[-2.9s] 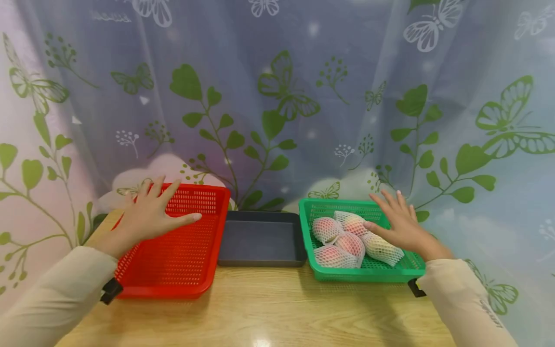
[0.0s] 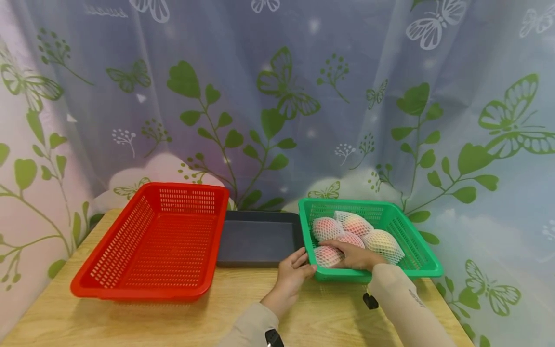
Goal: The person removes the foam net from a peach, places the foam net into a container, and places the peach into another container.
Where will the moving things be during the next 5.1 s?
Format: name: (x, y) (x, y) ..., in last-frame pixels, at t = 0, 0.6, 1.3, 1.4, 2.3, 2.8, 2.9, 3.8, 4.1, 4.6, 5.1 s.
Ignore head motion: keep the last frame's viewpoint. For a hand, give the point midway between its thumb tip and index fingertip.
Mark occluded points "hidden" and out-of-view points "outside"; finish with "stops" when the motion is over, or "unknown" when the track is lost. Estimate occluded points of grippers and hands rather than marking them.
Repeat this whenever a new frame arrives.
pale yellow and pink peach: (328, 255) (327, 256) (328, 255) (329, 254) (333, 240) (298, 240) (291, 244) (266, 282) stops
white foam net: (329, 255) (328, 256) (329, 255) (330, 254) (337, 243) (299, 243) (293, 245) (266, 283) stops
left hand: (309, 253) (309, 252) (309, 253) (309, 253) (298, 237) (283, 236) (278, 238) (260, 274) (260, 275) (254, 273) (254, 272)
right hand: (321, 250) (321, 251) (324, 249) (326, 248) (333, 228) (300, 229) (295, 232) (270, 274) (269, 274) (267, 269) (268, 268)

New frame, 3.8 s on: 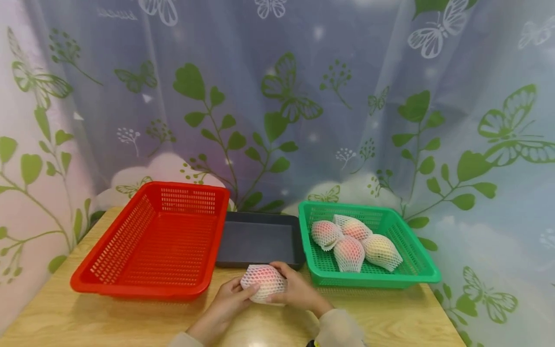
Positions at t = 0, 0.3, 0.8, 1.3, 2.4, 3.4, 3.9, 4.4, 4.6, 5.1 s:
left hand: (259, 275) (258, 276) (253, 273) (252, 273) (252, 272) (247, 258) (223, 255) (221, 251) (222, 251) (244, 257)
right hand: (269, 275) (268, 275) (266, 270) (267, 270) (270, 269) (287, 265) (310, 264) (311, 264) (309, 265) (286, 275)

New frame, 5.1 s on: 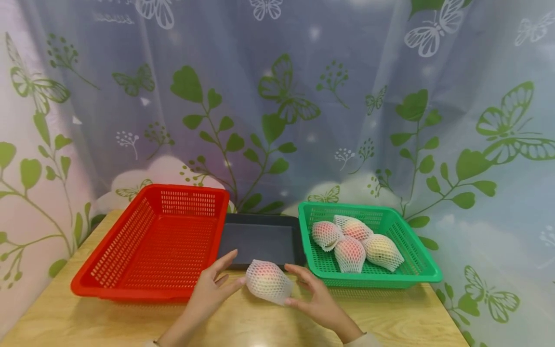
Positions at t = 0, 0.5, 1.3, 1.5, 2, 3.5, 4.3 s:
pale yellow and pink peach: (266, 280) (266, 280) (266, 279) (266, 279) (266, 274) (273, 268) (266, 265)
white foam net: (269, 282) (268, 281) (266, 279) (266, 279) (266, 274) (275, 267) (271, 266)
left hand: (244, 259) (256, 265) (259, 266) (259, 265) (259, 260) stops
right hand: (286, 276) (275, 274) (268, 272) (268, 271) (269, 268) (276, 260) (277, 259)

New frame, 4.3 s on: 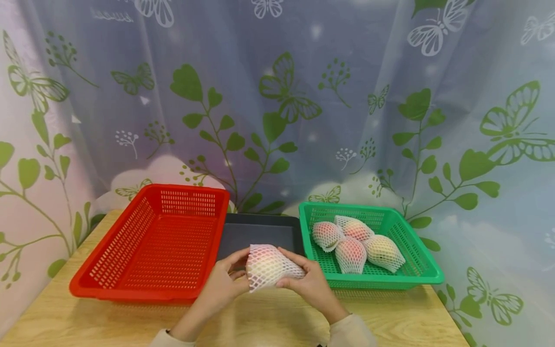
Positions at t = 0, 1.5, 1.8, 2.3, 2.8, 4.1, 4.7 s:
pale yellow and pink peach: (266, 266) (245, 260) (235, 258) (205, 252) (171, 247) (161, 261) (160, 261)
white foam net: (271, 267) (268, 261) (272, 261) (268, 248) (256, 244) (245, 253) (245, 252)
left hand: (257, 259) (242, 252) (232, 250) (203, 243) (172, 239) (165, 250) (166, 248)
right hand: (277, 260) (280, 254) (281, 250) (278, 237) (267, 233) (259, 248) (258, 245)

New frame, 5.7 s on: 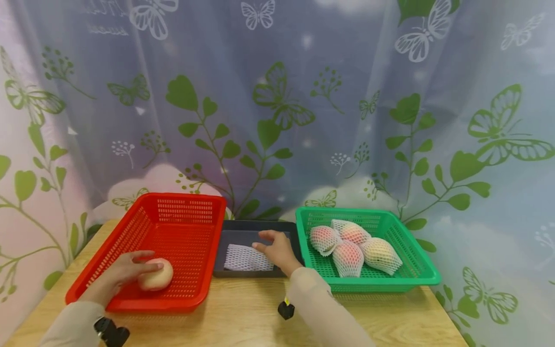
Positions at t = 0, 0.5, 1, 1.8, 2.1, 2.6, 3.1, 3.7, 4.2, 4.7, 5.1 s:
pink peach in foam net: (348, 258) (348, 258) (348, 258) (348, 258) (348, 258) (347, 257) (345, 257) (344, 257) (345, 257) (350, 252) (350, 246)
left hand: (165, 253) (167, 244) (205, 231) (274, 241) (290, 252) (305, 263) (307, 263) (307, 264) (307, 263) (307, 264) (300, 260)
right hand: (257, 235) (279, 225) (314, 225) (345, 234) (346, 237) (343, 242) (338, 245) (338, 247) (339, 246) (346, 240) (346, 233)

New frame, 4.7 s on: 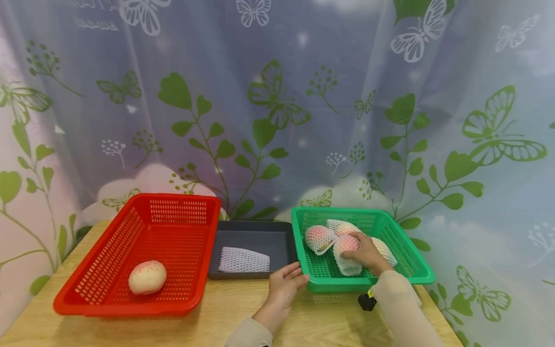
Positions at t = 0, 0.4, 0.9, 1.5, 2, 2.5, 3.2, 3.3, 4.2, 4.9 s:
pink peach in foam net: (347, 253) (347, 247) (331, 238) (290, 253) (270, 278) (256, 297) (254, 298) (254, 296) (255, 289) (256, 290)
left hand: (303, 265) (296, 260) (285, 248) (265, 246) (252, 262) (251, 282) (247, 294) (247, 293) (244, 287) (241, 279)
right hand: (341, 240) (342, 233) (326, 225) (286, 239) (265, 266) (253, 286) (262, 286) (261, 284) (263, 278) (266, 274)

